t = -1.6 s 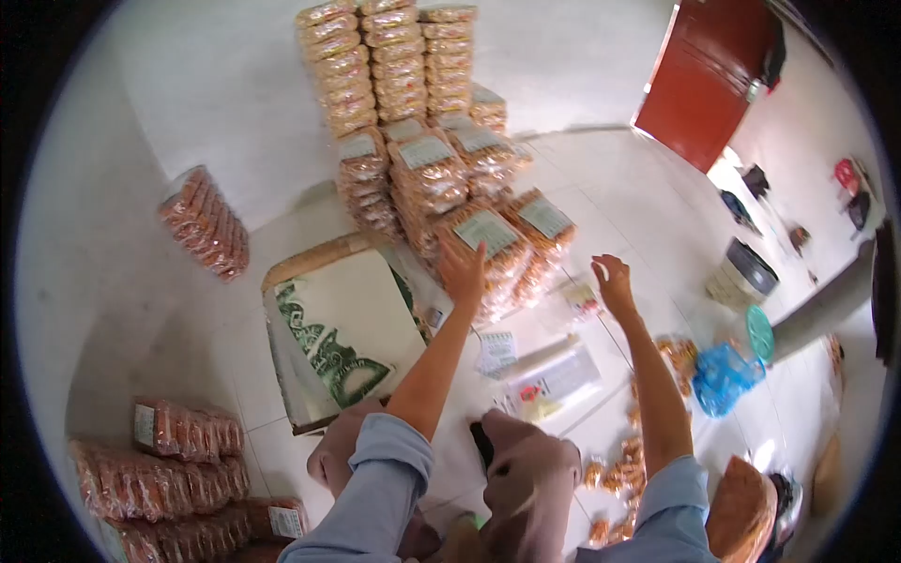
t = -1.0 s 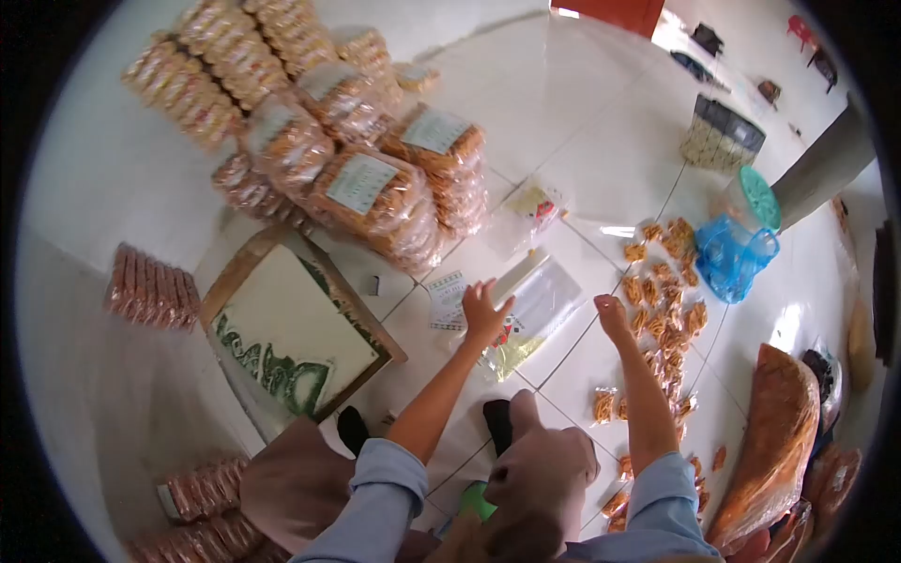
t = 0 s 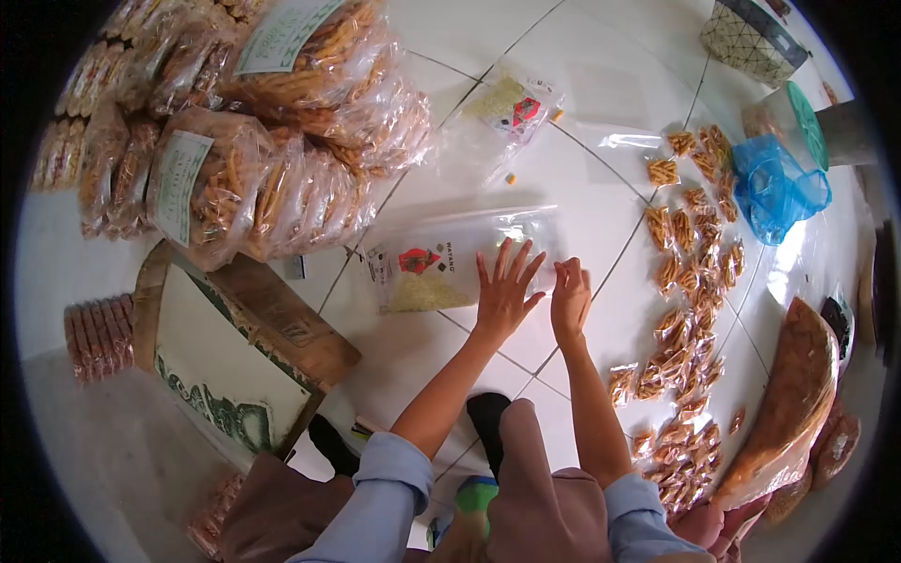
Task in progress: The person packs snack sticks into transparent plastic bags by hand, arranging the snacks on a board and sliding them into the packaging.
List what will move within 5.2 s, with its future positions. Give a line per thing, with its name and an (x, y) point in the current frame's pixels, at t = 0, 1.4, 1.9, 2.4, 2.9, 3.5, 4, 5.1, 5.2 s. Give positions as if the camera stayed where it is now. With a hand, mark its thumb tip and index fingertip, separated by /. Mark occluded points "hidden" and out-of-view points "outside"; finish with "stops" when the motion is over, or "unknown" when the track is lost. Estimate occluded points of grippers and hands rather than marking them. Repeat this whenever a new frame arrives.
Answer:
single clear plastic bag: hidden (137, 555) (156, 508) (190, 517) (198, 543) (204, 560) (201, 556) (189, 521) (193, 517)
right hand: (557, 269)/(560, 261) outside (113, 475)/(133, 409) (148, 500)/(147, 487) (148, 522)/(150, 513) (154, 534)/(157, 519) (161, 523)/(156, 518) (157, 492)/(149, 489) (155, 494)/(149, 491)

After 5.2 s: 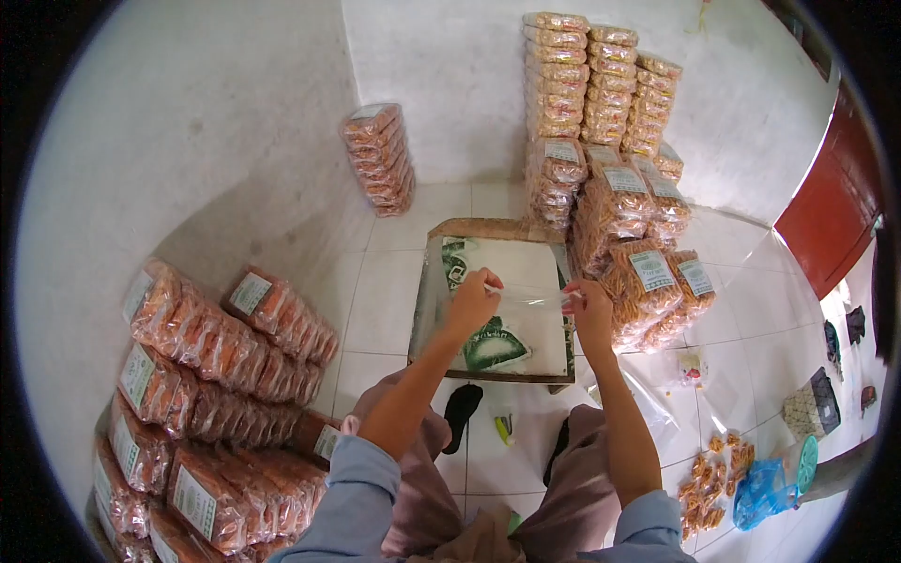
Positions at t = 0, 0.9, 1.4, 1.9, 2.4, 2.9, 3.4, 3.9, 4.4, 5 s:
single clear plastic bag: (528, 324) (527, 316) (514, 230) (518, 295) (506, 300) stops
bunch of small snack stick packets: hidden hidden hidden hidden hidden hidden (658, 523) (670, 501) (677, 487) (679, 464)
left hand: (500, 292)/(493, 288) (488, 283)/(487, 280) (483, 275)/(496, 267) (492, 332)/(490, 324) (591, 345)/(584, 337) (687, 471)/(688, 467) (634, 527)/(658, 519) (664, 493)/(675, 485) (674, 492)/(695, 479) (681, 473)/(687, 456)
right hand: (569, 296)/(567, 290) (578, 292)/(574, 287) (555, 275)/(553, 266) (533, 330)/(535, 313) (707, 393)/(707, 388) (705, 540)/(705, 537) (645, 523)/(664, 530) (676, 495)/(688, 503) (688, 497)/(677, 498) (683, 499)/(699, 494)

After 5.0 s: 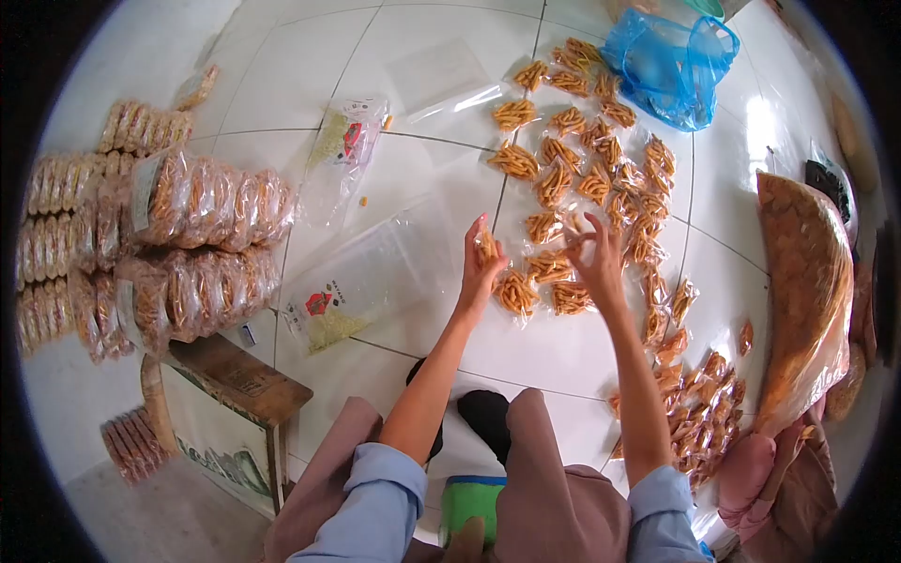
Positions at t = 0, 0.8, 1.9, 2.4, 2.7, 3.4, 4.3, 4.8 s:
bunch of small snack stick packets: (487, 246) (447, 274) outside outside (184, 560) (226, 561) (193, 547) (212, 548)
left hand: (505, 257)/(484, 218) (453, 264)/(444, 234) outside/(139, 544) outside/(139, 529) outside/(162, 533) outside/(189, 524) (186, 559)/(179, 528) (195, 549)/(190, 536)
right hand: (569, 254)/(581, 222) (546, 229)/(549, 198) unknown

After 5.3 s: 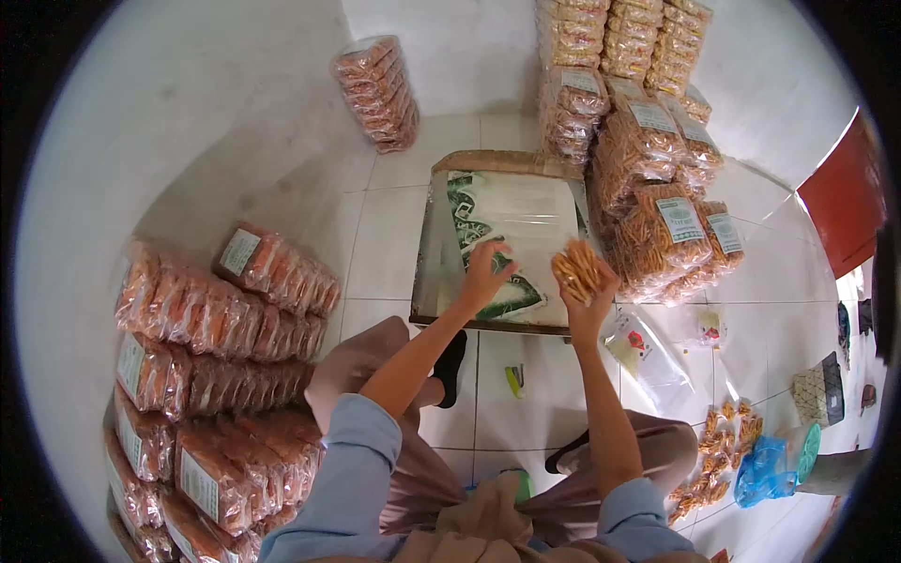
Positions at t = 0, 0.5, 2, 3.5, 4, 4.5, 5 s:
single clear plastic bag: (521, 236) (524, 246) (510, 262) (529, 291) (527, 287) (526, 277) (519, 261)
bunch of small snack stick packets: (577, 270) (582, 318) (528, 299) (531, 288) (523, 272) (516, 262) (502, 242)
left hand: (508, 255)/(499, 242) (510, 281)/(503, 274) (518, 270)/(472, 269) (546, 290)/(519, 277) (541, 277)/(508, 260) (527, 264)/(498, 243) (519, 237)/(521, 227)
right hand: (561, 281)/(595, 261) (566, 311)/(595, 305) (523, 296)/(546, 284) (531, 288)/(551, 281) (528, 281)/(537, 267) (521, 274)/(535, 254) (516, 255)/(519, 233)

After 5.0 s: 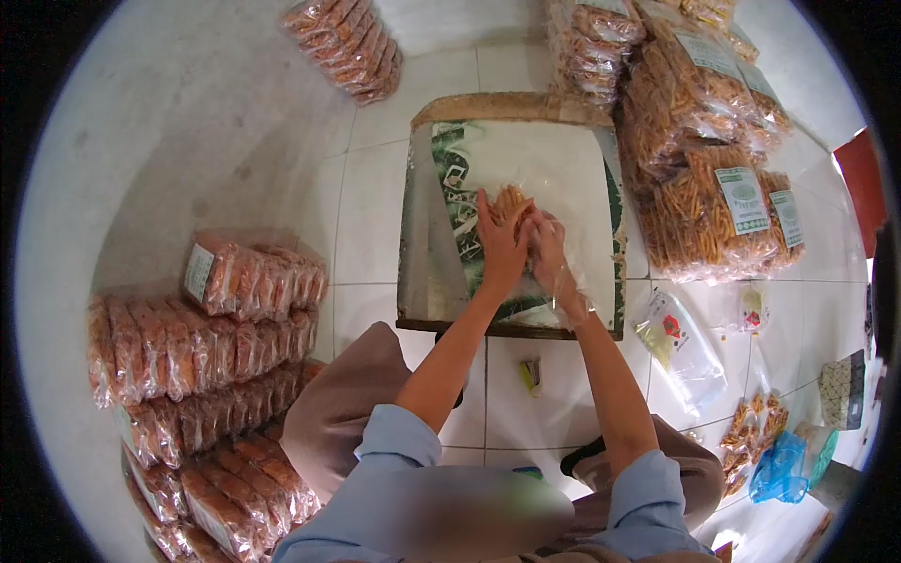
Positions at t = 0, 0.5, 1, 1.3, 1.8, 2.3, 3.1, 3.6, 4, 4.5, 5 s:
bunch of small snack stick packets: hidden (689, 456) (689, 456) (689, 456) (693, 448) (701, 436) (698, 454) (712, 436) (781, 483) (772, 531) (738, 469)
left hand: (529, 217)/(531, 202) (583, 221)/(581, 193) (765, 472)/(782, 465) (731, 468)/(738, 464) (691, 457)/(700, 451) (714, 438)/(712, 426) (708, 473)/(719, 447) (727, 445)/(726, 444) (803, 488)/(796, 473) outside/(812, 472) (711, 535)/(821, 378)
right hand: (527, 239)/(529, 208) (616, 375)/(624, 349) (785, 541)/(795, 533) (727, 520)/(732, 514) (700, 462)/(712, 454) (708, 452)/(713, 447) (718, 462)/(725, 459) (703, 487)/(714, 480) (770, 527)/(780, 530) unknown

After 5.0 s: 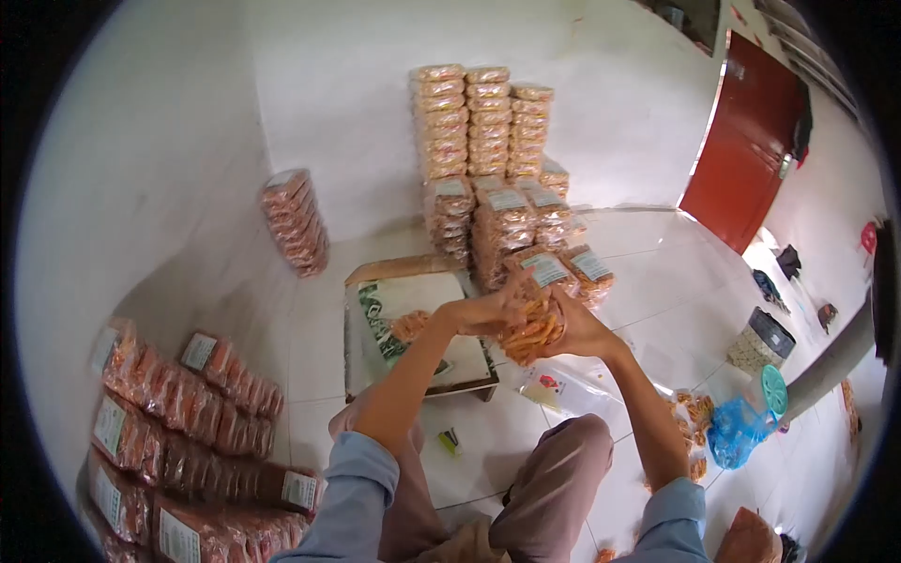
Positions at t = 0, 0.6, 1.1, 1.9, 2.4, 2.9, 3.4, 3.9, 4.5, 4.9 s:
single clear plastic bag: (418, 335) (418, 335) (418, 335) (418, 335) (421, 338) (424, 328) (427, 332) (429, 327) (441, 330) (438, 327)
bunch of small snack stick packets: (411, 327) (411, 327) (411, 327) (411, 327) (411, 327) (411, 327) (411, 327) (411, 327) (424, 315) (423, 306)
bunch of small snack stick packets: (532, 325) (449, 303) (425, 315) (526, 362) (502, 377) (457, 343) (449, 337) (449, 316) (451, 323) (441, 320)
left hand: (526, 336)/(531, 268) (417, 282)/(426, 277) (421, 294)/(418, 289) (461, 384)/(455, 352) (449, 359)/(450, 351) (445, 335)/(446, 324) (447, 336)/(449, 324) (459, 321)/(466, 320) (406, 302)/(394, 295) (414, 311)/(405, 310)
right hand: (535, 361)/(532, 298) (440, 320)/(458, 285) (411, 337)/(432, 299) (516, 363)/(539, 360) (493, 383)/(513, 370) (452, 352)/(459, 331) (447, 348)/(452, 325) (443, 335)/(447, 315) (445, 335)/(456, 317) (450, 315)/(446, 315)

